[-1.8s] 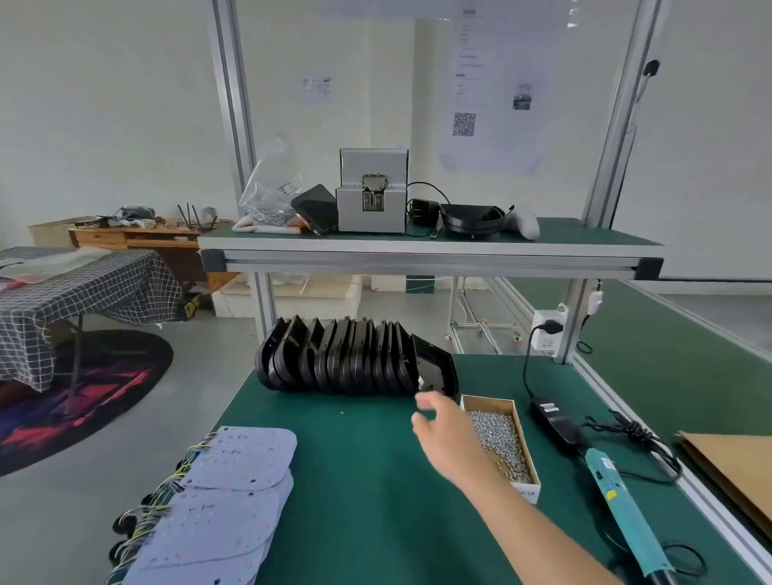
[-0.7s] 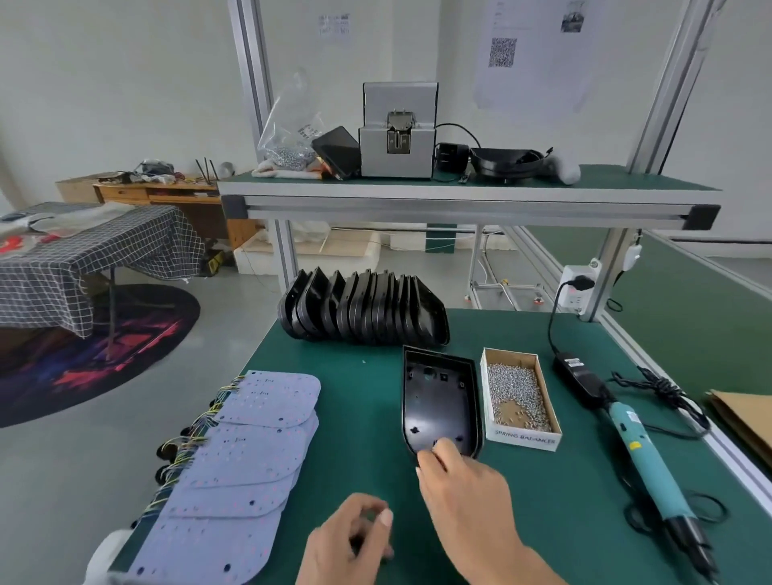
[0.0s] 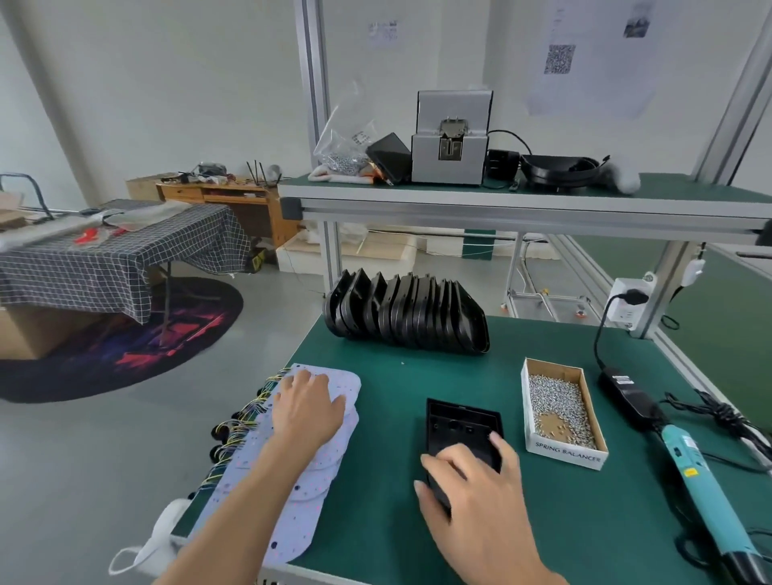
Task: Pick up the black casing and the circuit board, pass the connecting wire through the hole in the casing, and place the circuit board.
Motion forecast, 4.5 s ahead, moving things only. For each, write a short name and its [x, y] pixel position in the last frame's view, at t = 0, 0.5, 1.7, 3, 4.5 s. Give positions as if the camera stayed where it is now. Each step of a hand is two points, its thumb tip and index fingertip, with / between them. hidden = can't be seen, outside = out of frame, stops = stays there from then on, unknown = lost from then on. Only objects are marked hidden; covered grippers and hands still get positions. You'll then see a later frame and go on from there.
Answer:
black plastic casing: [462, 437] [438, 419] stops
white LED circuit board with cable: [330, 387] [311, 382] [282, 367] outside [675, 505]
left hand: [340, 392]/[325, 382] [321, 414]/[320, 405] [260, 419]/[261, 415] [212, 311]/[221, 324] [468, 407]/[465, 417]
right hand: [425, 483]/[428, 468] [325, 395]/[341, 387] [313, 364]/[313, 360] [520, 46]/[500, 34] [480, 411]/[480, 433]

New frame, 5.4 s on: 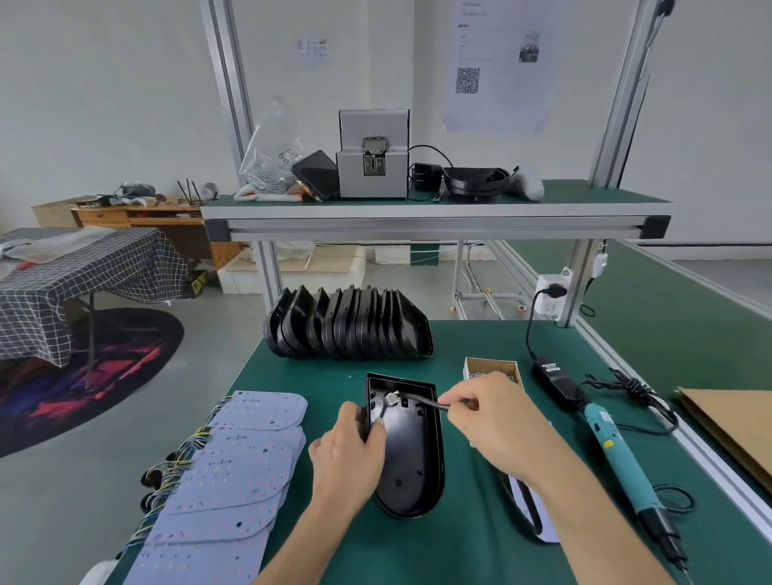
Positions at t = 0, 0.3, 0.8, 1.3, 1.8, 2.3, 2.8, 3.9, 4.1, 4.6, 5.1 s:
black plastic casing: [405, 446] [433, 458] [440, 472] [493, 373] [480, 349] [462, 365] [404, 360] [421, 400] [417, 403] [423, 410] [429, 426]
white LED circuit board with cable: [538, 509] [538, 509] [538, 509] [600, 554] [631, 519] [611, 515] [562, 519] [458, 513] [464, 503] [464, 510] [475, 507]
left hand: [375, 416]/[365, 428] [410, 425]/[402, 423] [426, 436]/[425, 406] [353, 400]/[337, 424] [413, 291]/[434, 278] [440, 323]/[447, 327] [363, 317]/[390, 325] [406, 355]/[423, 351] [399, 355]/[417, 348] [406, 360]/[422, 355] [417, 374]/[429, 364]
right hand: [457, 403]/[435, 401] [435, 393]/[433, 389] [446, 404]/[449, 395] [507, 321]/[489, 314] [478, 292]/[463, 284] [464, 307]/[446, 302] [479, 405]/[469, 396] [421, 357]/[428, 345] [427, 360]/[425, 344] [418, 356]/[419, 344] [428, 377]/[431, 382]

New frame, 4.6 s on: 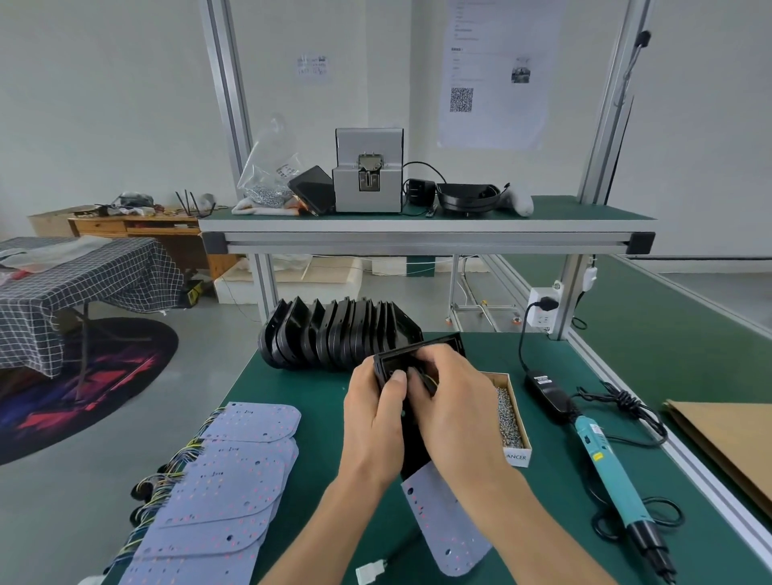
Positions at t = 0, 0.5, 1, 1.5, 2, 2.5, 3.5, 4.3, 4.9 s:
black plastic casing: [411, 422] [416, 437] [424, 429] [416, 412] [413, 408] [445, 440] [432, 444] [440, 449] [437, 464]
white LED circuit board with cable: [446, 519] [454, 515] [459, 498] [468, 513] [461, 517] [444, 438] [430, 441] [437, 446] [437, 461]
left hand: [398, 373]/[413, 367] [408, 386]/[420, 376] [413, 384]/[426, 360] [397, 373]/[403, 358] [396, 365]/[419, 383] [402, 377]/[429, 400] [392, 362]/[425, 387] [391, 371]/[414, 362] [419, 397]/[419, 383]
right hand: [409, 368]/[411, 357] [419, 390]/[422, 394] [426, 375]/[416, 371] [457, 373]/[460, 344] [438, 462]/[421, 406] [441, 386]/[446, 371] [455, 392]/[444, 374] [451, 402]/[452, 380] [445, 389]/[443, 391]

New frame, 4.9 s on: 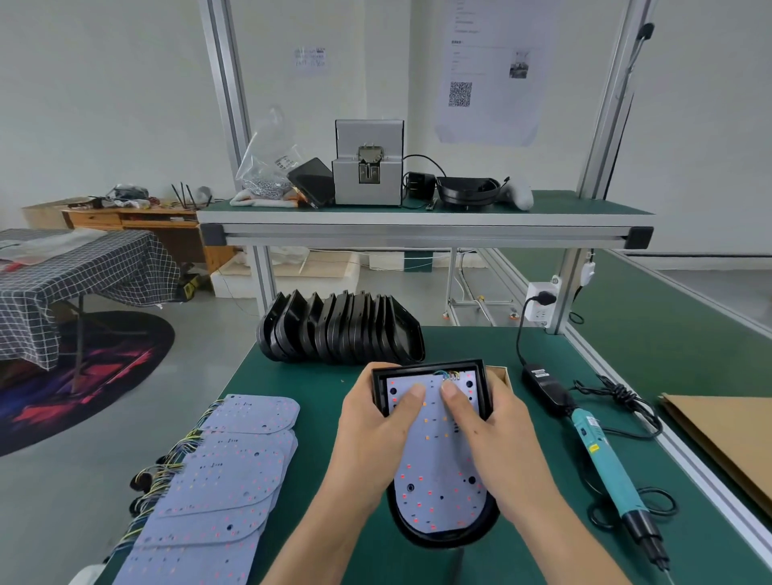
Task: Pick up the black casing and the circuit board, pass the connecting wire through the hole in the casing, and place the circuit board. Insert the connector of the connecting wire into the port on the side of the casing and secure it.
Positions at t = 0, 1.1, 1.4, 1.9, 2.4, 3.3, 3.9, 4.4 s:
black plastic casing: [437, 454] [487, 449] [501, 457] [489, 475] [456, 463] [462, 503] [450, 503] [461, 497]
left hand: [419, 388]/[419, 374] [423, 382]/[428, 410] [431, 385]/[428, 408] [430, 380]/[430, 367] [443, 357]/[447, 352] [452, 363]/[456, 359] [455, 352]/[462, 347] [458, 354]/[458, 348]
right hand: [445, 380]/[443, 382] [475, 371]/[450, 394] [485, 386]/[463, 413] [518, 397]/[468, 408] [449, 369]/[434, 339] [456, 434]/[442, 437] [451, 426]/[439, 422] [452, 442]/[439, 436]

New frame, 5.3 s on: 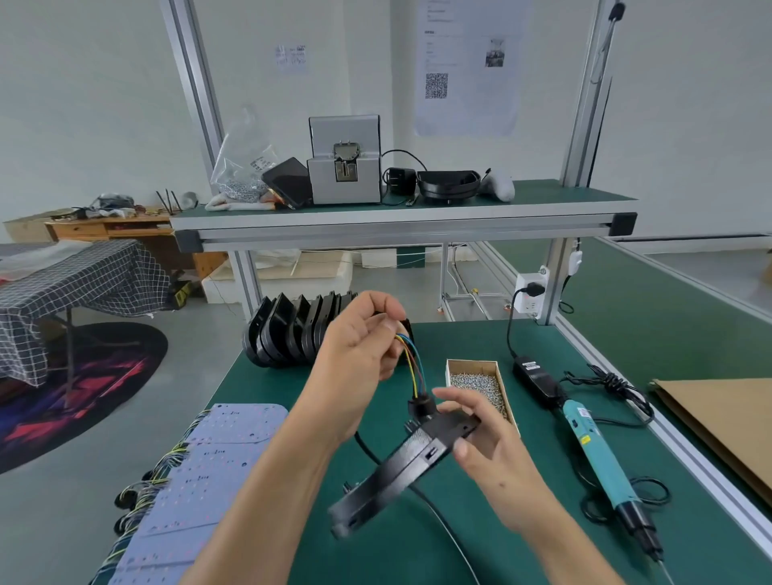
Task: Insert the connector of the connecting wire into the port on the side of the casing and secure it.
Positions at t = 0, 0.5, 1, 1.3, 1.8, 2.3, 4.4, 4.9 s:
black plastic casing: [404, 470] [496, 465] hidden hidden hidden hidden hidden hidden
left hand: [392, 322]/[406, 326] [442, 388]/[448, 347] unknown
right hand: [443, 434]/[433, 396] [482, 386]/[461, 377] unknown

